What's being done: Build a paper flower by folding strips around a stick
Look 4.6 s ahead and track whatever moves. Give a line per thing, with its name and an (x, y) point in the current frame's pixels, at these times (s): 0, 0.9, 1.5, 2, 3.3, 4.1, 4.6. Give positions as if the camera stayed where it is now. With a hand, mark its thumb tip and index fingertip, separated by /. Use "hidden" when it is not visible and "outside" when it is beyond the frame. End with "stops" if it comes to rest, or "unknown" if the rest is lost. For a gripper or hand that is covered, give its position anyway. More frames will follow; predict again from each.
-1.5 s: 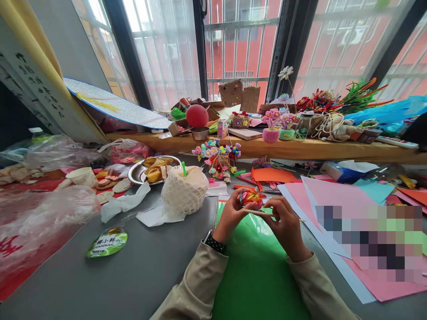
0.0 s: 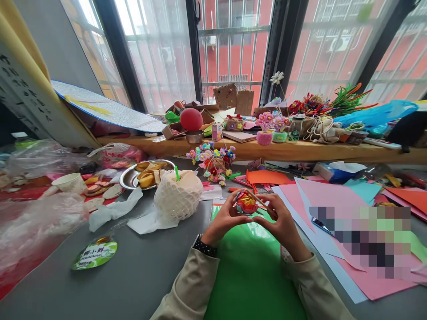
multicolored folded paper flower: (246, 204) (243, 203) (246, 201) (247, 203) hidden (252, 219) (251, 236)
thin wooden stick: (262, 203) (261, 207) (264, 205) (262, 208) (262, 212) (263, 211) (260, 220)
left hand: (251, 221)/(245, 191) (251, 217)/(244, 194) (244, 203)/(241, 209) (244, 202)/(239, 208) (251, 215)/(255, 212) (251, 214)/(252, 212) (251, 222)/(250, 220)
right hand: (253, 216)/(257, 198) (257, 210)/(258, 213) (258, 210)/(259, 213) (258, 210)/(258, 216) (256, 210)/(256, 217) (258, 211)/(255, 210) (252, 221)/(255, 225)

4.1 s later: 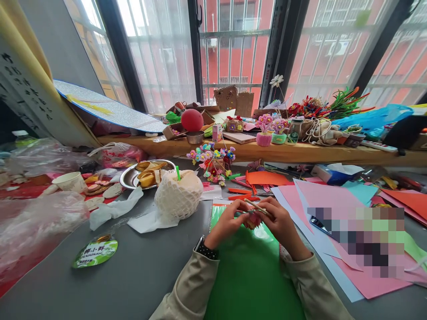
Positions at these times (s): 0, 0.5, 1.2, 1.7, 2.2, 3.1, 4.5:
multicolored folded paper flower: (252, 219) (251, 236) (251, 238) (252, 240) (252, 239) (252, 228) (252, 231)
thin wooden stick: (263, 211) (259, 219) (256, 222) (257, 222) (256, 221) (258, 211) (258, 210)
left hand: (251, 214)/(251, 212) (250, 222)/(250, 220) (250, 224)/(248, 223) (251, 225)/(249, 223) (253, 225)/(249, 225) (251, 218)/(250, 218) (250, 219)/(252, 220)
right hand: (258, 211)/(254, 210) (252, 220)/(255, 224) (255, 225)/(250, 223) (255, 225)/(250, 222) (252, 225)/(253, 225) (254, 214)/(252, 214) (256, 219)/(255, 221)

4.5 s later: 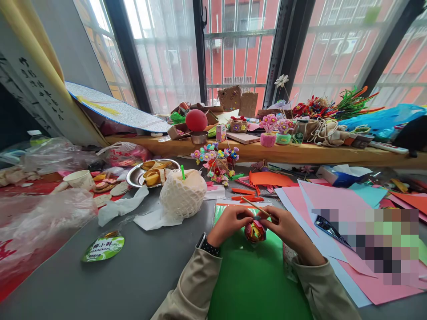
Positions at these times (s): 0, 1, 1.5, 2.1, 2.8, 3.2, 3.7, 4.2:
multicolored folded paper flower: (255, 231) (253, 216) (253, 216) (253, 217) (250, 212) (249, 212) (246, 209) (255, 218)
left hand: (253, 219)/(255, 220) (258, 221)/(256, 210) (260, 223)/(258, 211) (257, 216)/(252, 205) (253, 209)/(247, 199) (251, 209)/(242, 197) (253, 211)/(248, 197) (264, 225)/(258, 210)
right hand: (259, 219)/(259, 221) (262, 209)/(258, 207) (262, 210)/(259, 209) (262, 212)/(255, 210) (267, 214)/(253, 204) (265, 217)/(251, 205) (263, 208)/(258, 201) (262, 210)/(262, 212)

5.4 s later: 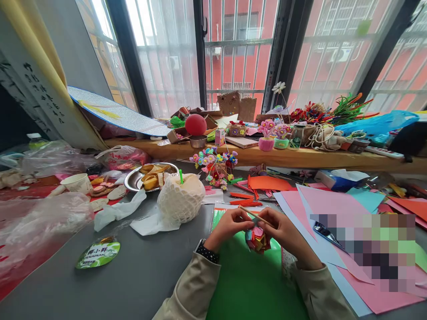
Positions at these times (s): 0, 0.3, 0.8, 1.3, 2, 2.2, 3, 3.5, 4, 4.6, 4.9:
multicolored folded paper flower: (258, 237) (258, 236) (258, 236) (256, 233) (256, 228) (256, 229) (255, 224) (250, 218) (250, 211) stops
thin wooden stick: (261, 219) (261, 216) (260, 219) (261, 215) (264, 212) stops
left hand: (256, 225)/(251, 224) (254, 224)/(250, 223) (255, 227)/(251, 225) (253, 222)/(252, 220) (259, 226)/(257, 218) (257, 222)/(255, 218) (258, 223)/(256, 213) (252, 215)/(249, 202) (257, 228)/(248, 197) (257, 226)/(251, 199) (256, 225)/(250, 199)
right hand: (257, 222)/(258, 224) (257, 221)/(261, 226) (257, 222)/(260, 225) (259, 220)/(257, 219) (261, 217)/(261, 216) (259, 217)/(260, 219) (262, 216)/(260, 216) (262, 217)/(253, 209) (264, 213)/(258, 204) (266, 215)/(257, 211) (264, 215)/(255, 210)

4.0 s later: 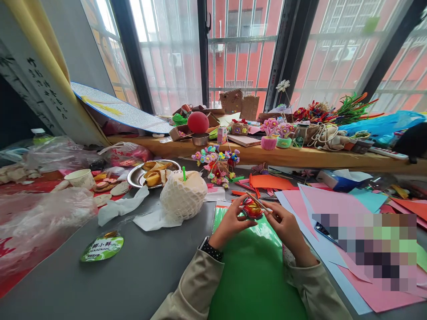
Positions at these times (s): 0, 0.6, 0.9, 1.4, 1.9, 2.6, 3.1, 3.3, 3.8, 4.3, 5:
multicolored folded paper flower: (252, 209) (252, 210) (251, 209) (251, 208) (253, 210) (255, 209) (257, 216) (257, 217) (242, 202) (228, 203) (224, 206)
thin wooden stick: (265, 207) (266, 206) (266, 209) (266, 211) (270, 209) (271, 211) (270, 215) (271, 215) (280, 195) (269, 234) (278, 228)
left hand: (259, 226)/(250, 195) (259, 224)/(253, 197) (258, 223)/(252, 197) (255, 223)/(251, 196) (256, 226)/(253, 197) (253, 223)/(254, 195) (252, 229)/(254, 204) (252, 227)/(254, 204) (233, 198)/(242, 193) (223, 193)/(235, 192) (222, 195)/(222, 194)
right hand: (265, 212)/(259, 202) (268, 213)/(259, 209) (265, 213)/(257, 208) (259, 219)/(260, 206) (261, 218)/(263, 214) (262, 218)/(262, 200) (267, 225)/(259, 208) (268, 224)/(260, 209) (280, 204)/(271, 195) (264, 213)/(261, 210) (261, 216)/(257, 216)

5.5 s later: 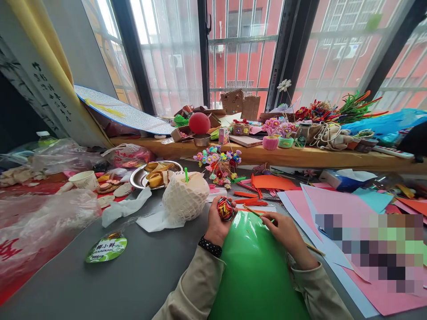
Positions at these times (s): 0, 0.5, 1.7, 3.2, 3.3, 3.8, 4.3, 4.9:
multicolored folded paper flower: (225, 209) (225, 211) (269, 216) (268, 214) (267, 214) (264, 217) (271, 217) (259, 211)
thin wooden stick: (282, 229) (282, 230) (300, 234) stops
left hand: (225, 197)/(225, 199) (225, 196)/(225, 202) (255, 206)/(270, 205) (256, 210)/(265, 205) (257, 209)/(266, 204) (256, 211)/(262, 206) (258, 211)/(267, 213) (250, 206)/(262, 207)
right hand: (262, 218)/(259, 220) (261, 218)/(258, 221) (260, 214)/(264, 199) (253, 219)/(281, 187) (251, 222)/(281, 186) (253, 218)/(257, 200) (263, 214)/(265, 209) (261, 217)/(258, 199)

